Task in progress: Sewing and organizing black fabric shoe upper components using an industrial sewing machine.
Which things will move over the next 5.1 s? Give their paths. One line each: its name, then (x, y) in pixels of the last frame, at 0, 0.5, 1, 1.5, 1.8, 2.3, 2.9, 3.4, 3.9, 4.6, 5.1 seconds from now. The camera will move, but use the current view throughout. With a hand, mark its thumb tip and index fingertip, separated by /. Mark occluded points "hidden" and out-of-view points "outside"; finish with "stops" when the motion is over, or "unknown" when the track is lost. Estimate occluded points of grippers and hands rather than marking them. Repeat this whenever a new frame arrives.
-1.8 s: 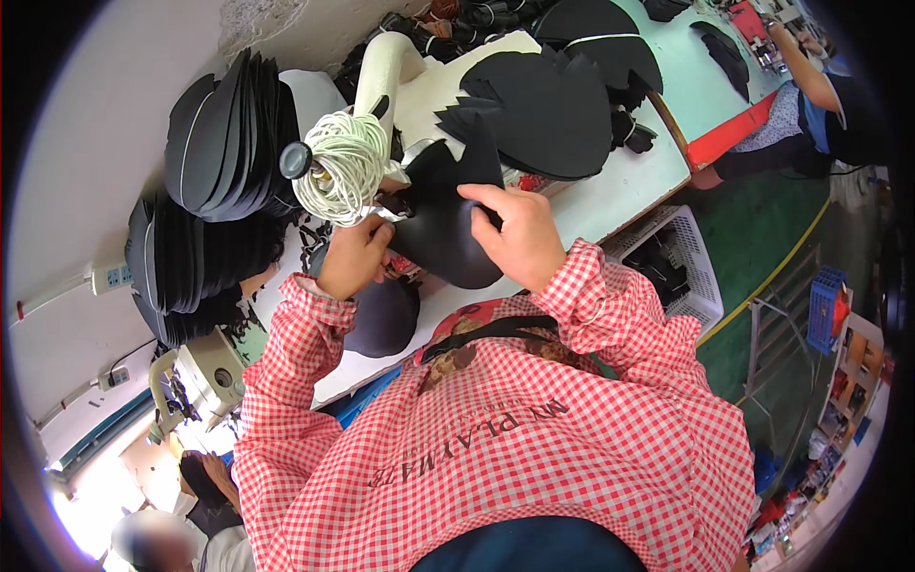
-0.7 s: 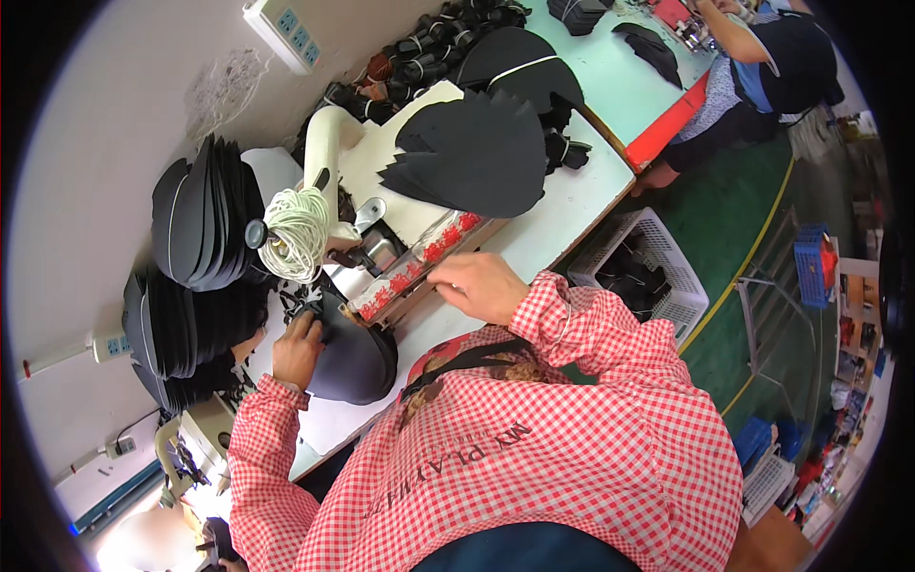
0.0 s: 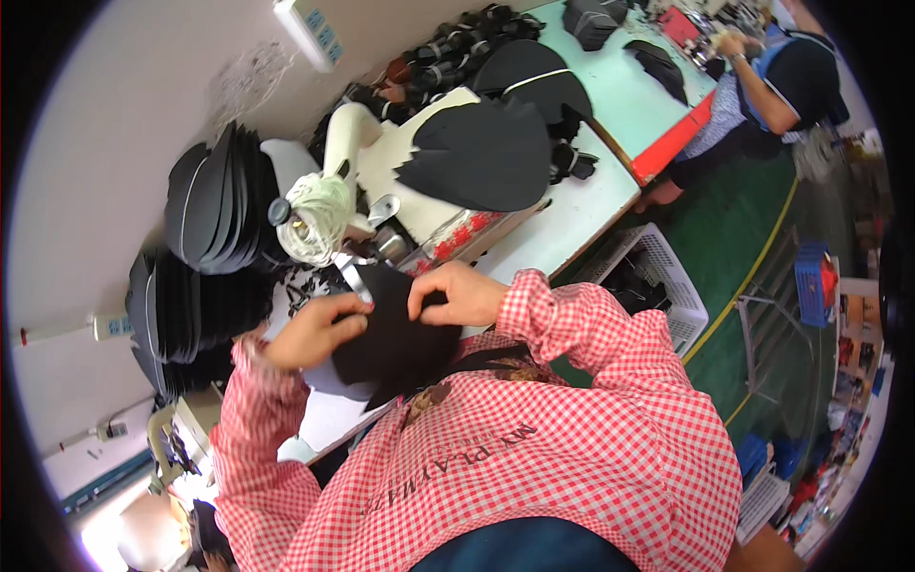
black shoe upper piece: (393, 336) (347, 338) (442, 261) (410, 261) (471, 181) (477, 151) (477, 151) (477, 151) (477, 151) hidden hidden
black shoe upper piece: hidden hidden (352, 343) (352, 343) (352, 343) (355, 356) (339, 332) (407, 286) (407, 258) (489, 155) (489, 155)
left hand: (367, 330)/(365, 325) (340, 264)/(345, 280) (387, 285)/(400, 286) (368, 273)/(366, 288) (339, 290)/(337, 287) (346, 359)/(345, 347) (341, 280)/(345, 295) (371, 269)/(380, 273) (368, 270)/(376, 276) (333, 345)/(327, 333) (360, 317)/(364, 325)
right hand: (431, 325)/(412, 312) (372, 330)/(355, 304) (477, 247)/(460, 235) (432, 249)/(423, 223) (513, 164)/(510, 113) (439, 320)/(423, 311) (373, 342)/(354, 315) (440, 270)/(425, 262) (439, 243)/(428, 226) (445, 307)/(431, 296) (399, 330)/(381, 312)

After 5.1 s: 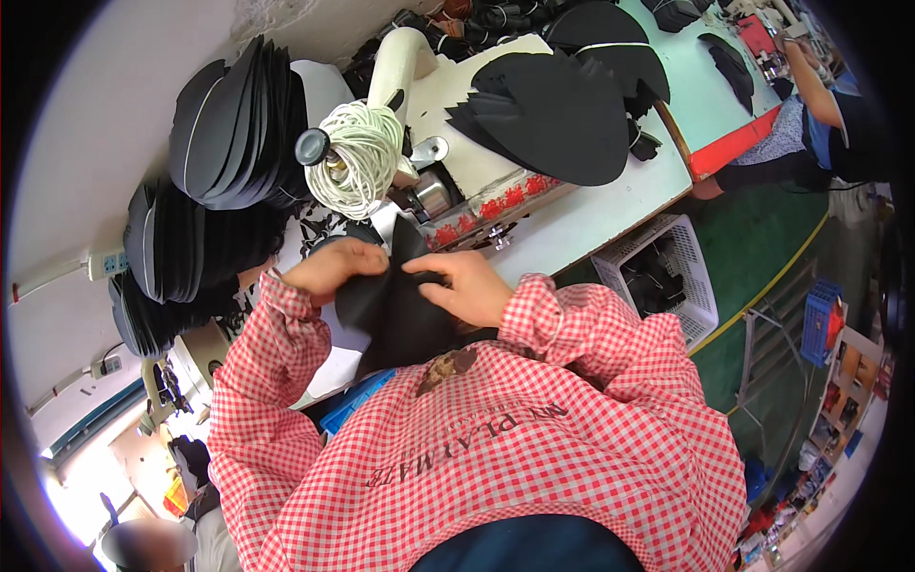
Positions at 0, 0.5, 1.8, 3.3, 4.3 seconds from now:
black shoe upper piece: (400, 303) (433, 253) (565, 117) (565, 117) hidden
black shoe upper piece: hidden (378, 316) (369, 300) (481, 224) (563, 118)
black shoe upper piece: hidden hidden hidden (382, 319) (371, 304)
left hand: (385, 270)/(387, 278) (405, 220)/(410, 236) (343, 288)/(338, 272) (409, 236)/(420, 249) (354, 285)/(349, 272)
right hand: (427, 290)/(409, 267) (445, 251)/(431, 233) (496, 239)/(486, 219) (513, 214)/(501, 201) (479, 274)/(462, 254)

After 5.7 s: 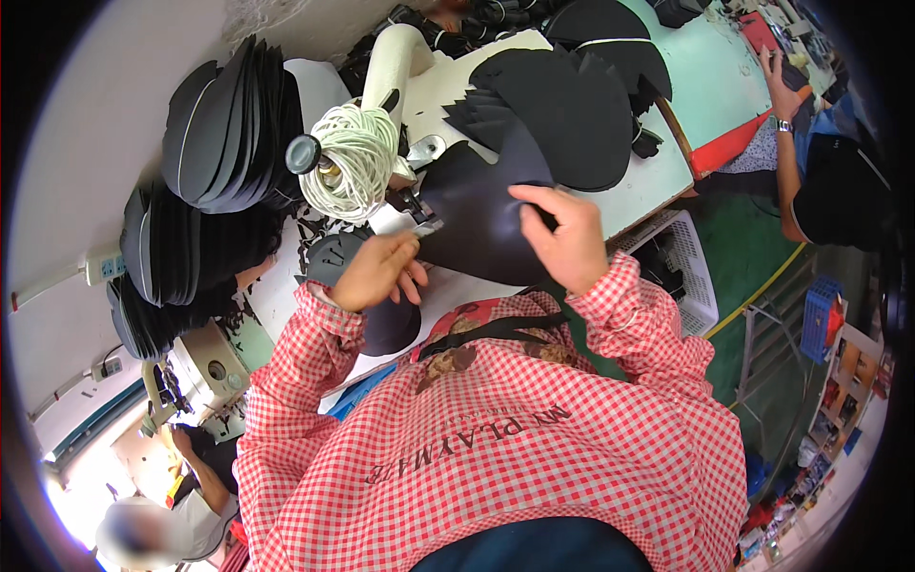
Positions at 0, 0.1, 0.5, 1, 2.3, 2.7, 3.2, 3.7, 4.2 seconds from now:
black shoe upper piece: (479, 214) (453, 215) (579, 81) (567, 124) (567, 124) (567, 124) (567, 124) hidden hidden
black shoe upper piece: (386, 323) (386, 323) (386, 323) (376, 306) (459, 242) (463, 211) (605, 71) (559, 118) (559, 118)
black shoe upper piece: hidden hidden hidden hidden (383, 317) (383, 317) (383, 317) (396, 323) (370, 299)
left hand: (412, 243)/(421, 248) (398, 225)/(405, 235) (348, 251)/(340, 240) (347, 279)/(344, 270) (417, 233)/(425, 240) (403, 230)/(405, 246) (347, 249)/(343, 231) (392, 333)/(388, 326) (369, 233)/(369, 252)
right hand: (521, 213)/(508, 194) (493, 213)/(484, 188) (610, 144)/(587, 116) (470, 290)/(461, 279) (492, 227)/(476, 214) (506, 211)/(499, 183) (631, 142)/(612, 105) (476, 306)/(456, 298) (392, 300)/(375, 276)

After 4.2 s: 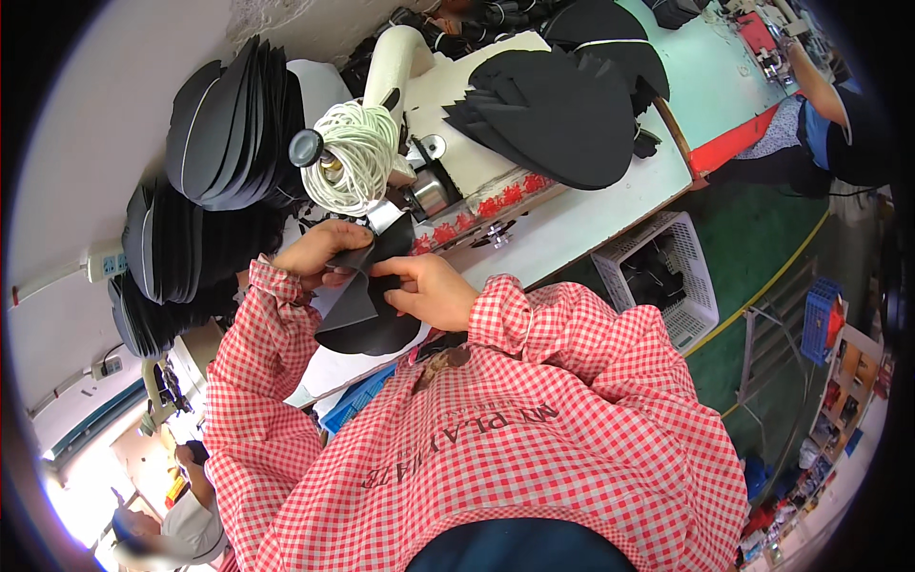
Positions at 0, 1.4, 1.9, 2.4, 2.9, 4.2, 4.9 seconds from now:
black shoe upper piece: (369, 297) (557, 102) (555, 118) (555, 118) (555, 118) hidden hidden
black shoe upper piece: hidden (373, 307) (372, 308) (389, 303) (417, 252) (562, 115) (562, 115)
left hand: (368, 232)/(368, 251) (349, 240)/(348, 230) (353, 292)/(353, 282) (374, 254)/(380, 271) (404, 218)/(405, 229) (345, 301)/(338, 270) (372, 239)/(370, 262)
right hand: (391, 299)/(374, 276) (604, 130)/(618, 64) (472, 292)/(457, 277) (419, 298)/(400, 274) (434, 260)/(419, 240) (540, 183)/(531, 168) (392, 305)/(374, 278)

